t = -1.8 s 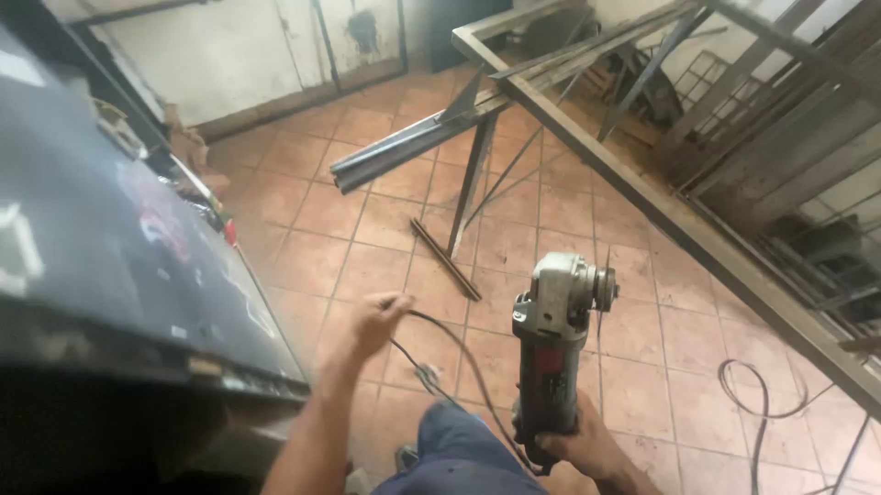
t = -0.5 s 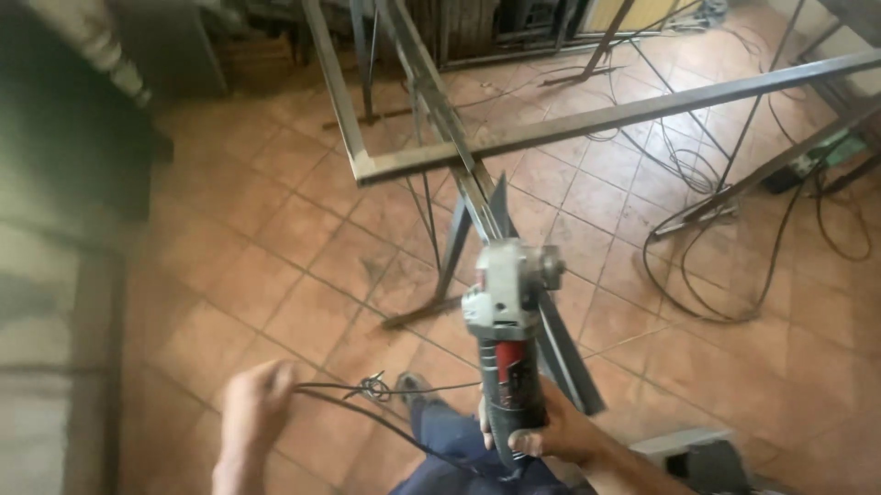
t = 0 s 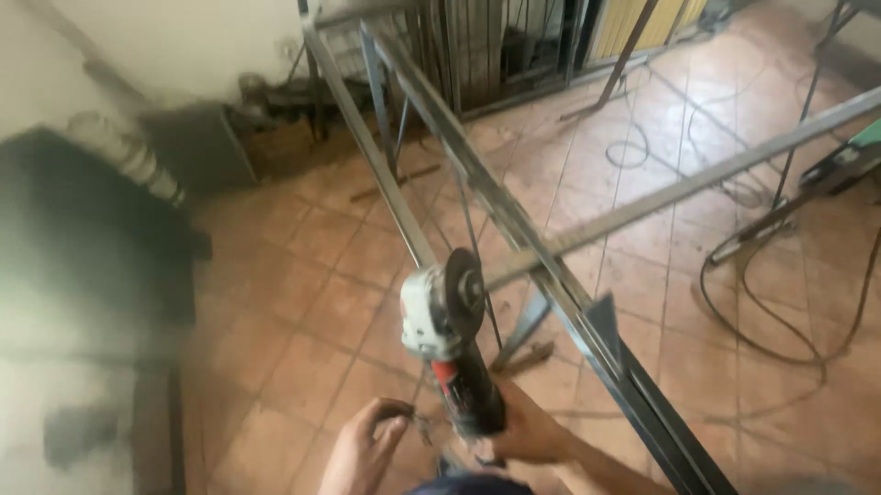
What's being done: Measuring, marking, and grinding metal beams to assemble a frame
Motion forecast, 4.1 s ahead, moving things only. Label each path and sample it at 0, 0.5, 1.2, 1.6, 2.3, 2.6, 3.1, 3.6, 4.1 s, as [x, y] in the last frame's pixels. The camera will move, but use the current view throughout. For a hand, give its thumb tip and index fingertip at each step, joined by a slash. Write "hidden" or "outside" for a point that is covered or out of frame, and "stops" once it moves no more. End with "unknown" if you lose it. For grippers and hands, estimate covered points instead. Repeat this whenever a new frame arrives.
angle grinder: [454, 351] [258, 193] outside outside outside outside hidden hidden hidden
black grinder power cord: [416, 424] [449, 356] [491, 268] stops
long flat steel bar: hidden hidden hidden hidden hidden hidden hidden [409, 146] [522, 218]
left hand: [403, 420]/[411, 414] [279, 229]/[301, 206] [249, 30]/[252, 22] outside outside [351, 2]/outside [275, 57]/[291, 56] [253, 162]/[265, 173] [517, 259]/[547, 253]
right hand: [467, 447]/[456, 395] [273, 274]/[308, 232] [214, 54]/[238, 40] [266, 19]/[281, 12] outside outside [217, 28]/[238, 34] [197, 130]/[226, 148] [338, 288]/[361, 291]

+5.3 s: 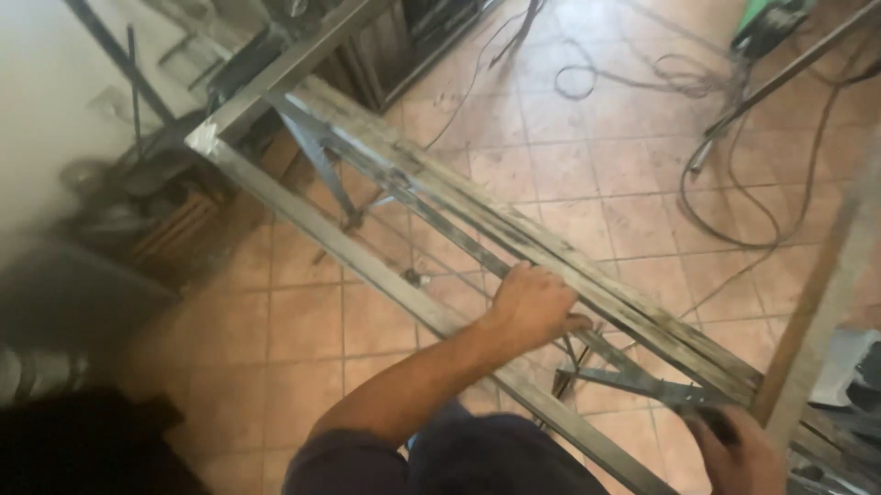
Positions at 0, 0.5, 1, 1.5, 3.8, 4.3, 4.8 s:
long flat steel bar: [557, 309] [467, 366] [436, 379] [437, 381] outside outside outside
left hand: [593, 327]/[558, 310] [521, 386]/[493, 373] [484, 389]/[461, 380] [481, 391]/[460, 383] unknown
right hand: [691, 423]/[701, 413] [629, 455]/[640, 461] [595, 458]/[613, 469] [599, 450]/[618, 459] [302, 480]/[307, 479] [303, 464]/[315, 474] [295, 481]/[313, 465]

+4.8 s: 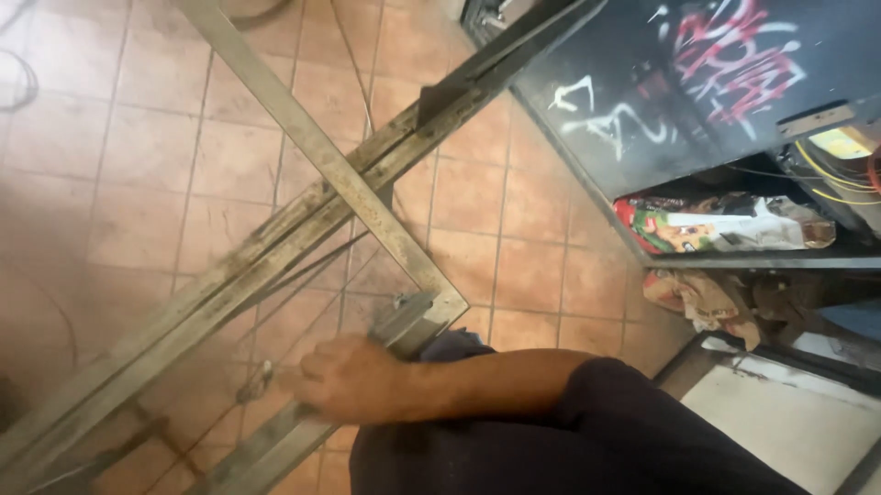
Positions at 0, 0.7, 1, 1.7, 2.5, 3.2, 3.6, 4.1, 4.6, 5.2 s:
long flat steel bar: [275, 429] [231, 325] [215, 318] [236, 321] [236, 321] [236, 321] [236, 321] [236, 321] [230, 328] [214, 325]
triangular metal square: [439, 102] [439, 102] [439, 102] [463, 182] [405, 155] [385, 158] [375, 157] [376, 168] [392, 173] [399, 168]
thin metal scriber rod: hidden hidden outside outside [529, 44] [486, 104] [480, 112] [461, 114] [462, 111] [485, 112]
right hand: [297, 402]/[314, 387] [429, 218]/[426, 201] [516, 106]/[517, 98] [503, 114]/[489, 120] [533, 58]/[525, 33] [483, 135]/[478, 133] [476, 151]/[469, 147] [461, 164]/[449, 154] [452, 158]/[440, 137] [459, 160]/[460, 153]

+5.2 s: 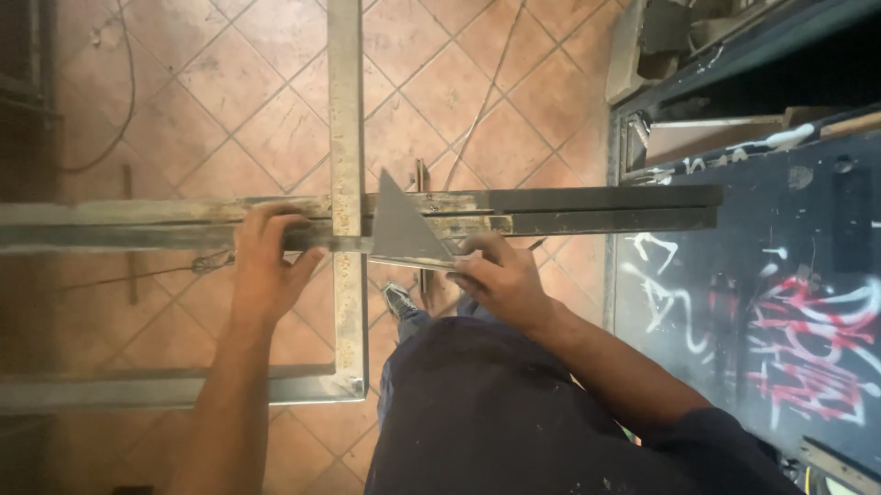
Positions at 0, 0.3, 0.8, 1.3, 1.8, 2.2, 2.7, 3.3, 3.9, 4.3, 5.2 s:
long flat steel bar: [165, 239] [197, 244] stops
triangular metal square: [403, 234] [390, 220] [393, 209] [399, 208] [401, 208] [399, 207] [393, 208] stops
thin metal scriber rod: [493, 261] [474, 280] [496, 239] [503, 236] [502, 236] [499, 238] [492, 238] [500, 215] [482, 207] [481, 209] [483, 199]
left hand: [331, 259]/[312, 223] [409, 261]/[402, 261] [420, 247]/[407, 245] [427, 251]/[411, 246] [431, 249]/[411, 246] [429, 249]/[408, 245] [424, 247]/[401, 244] stops
right hand: [449, 274]/[455, 268] [446, 274]/[458, 243] [458, 255]/[465, 249] [459, 256]/[464, 246] [462, 259]/[467, 250] [460, 258]/[466, 252] [455, 258]/[462, 250] [461, 247]/[457, 245] [450, 243]/[446, 239] stops

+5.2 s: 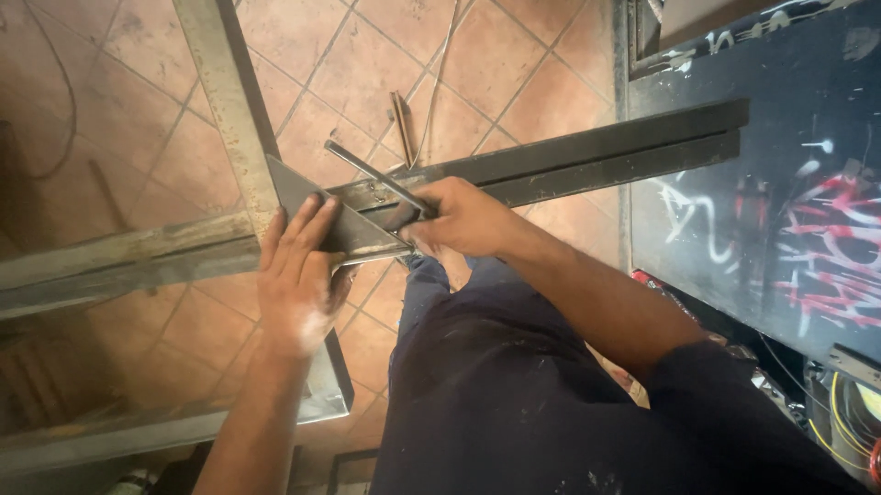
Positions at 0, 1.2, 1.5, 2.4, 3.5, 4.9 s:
long flat steel bar: [145, 276] [145, 276] [145, 276] [145, 276] [68, 324] [549, 206]
triangular metal square: [321, 219] [323, 220] [323, 220] [321, 217] [318, 215] [733, 133]
thin metal scriber rod: [420, 206] [421, 205] [421, 207] [419, 203] [397, 211] [826, 149]
left hand: [367, 258]/[341, 258] [367, 258]/[342, 258] [366, 255]/[342, 258] [359, 255]/[340, 258] [362, 271]/[329, 248] [546, 199]/[555, 179]
right hand: [403, 242]/[403, 238] [407, 242]/[400, 235] [405, 244]/[399, 238] [405, 236]/[401, 230] [378, 225]/[386, 234] [796, 146]/[775, 152]

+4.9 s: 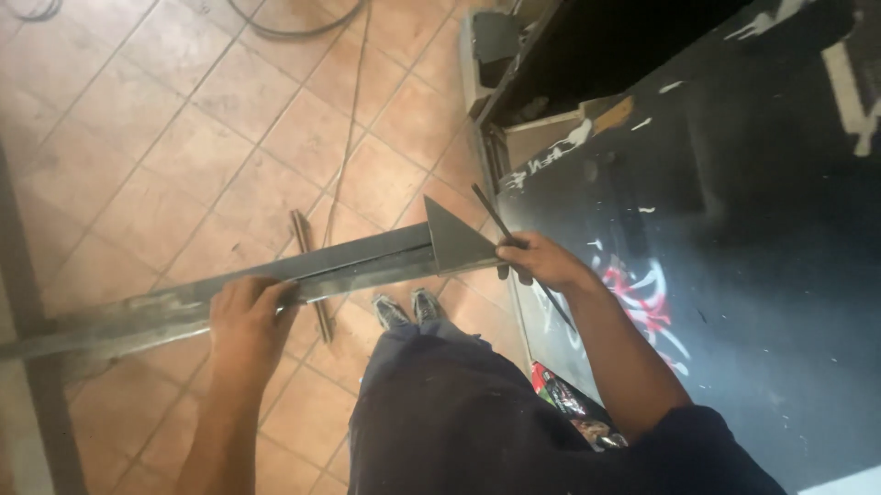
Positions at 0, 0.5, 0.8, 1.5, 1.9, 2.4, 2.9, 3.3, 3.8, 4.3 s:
long flat steel bar: [227, 311] [239, 311] [257, 311] [252, 311] [264, 296] [311, 279] [363, 263] [405, 247] [410, 246] [416, 241]
triangular metal square: [453, 242] [445, 247] [441, 247] [425, 241] [434, 231] [466, 222] [471, 221] [482, 216] stops
thin metal scriber rod: [520, 252] [511, 256] [508, 257] [492, 244] [501, 236] [530, 227] [536, 228] [542, 237] [549, 239] [550, 236]
left hand: [293, 302]/[291, 285] [288, 311]/[282, 297] [364, 299]/[357, 273] [383, 283]/[379, 266] [440, 268]/[436, 243] [472, 255]/[467, 242] [480, 251]/[467, 248] [495, 242]/[477, 245] stops
right hand: [494, 250]/[492, 255] [487, 255]/[486, 261] [484, 255]/[483, 260] [469, 250]/[467, 255] [478, 241]/[477, 246] [506, 233]/[507, 237] [516, 252]/[513, 230] [512, 253]/[513, 237] [516, 251]/[517, 241] [519, 251]/[520, 239]

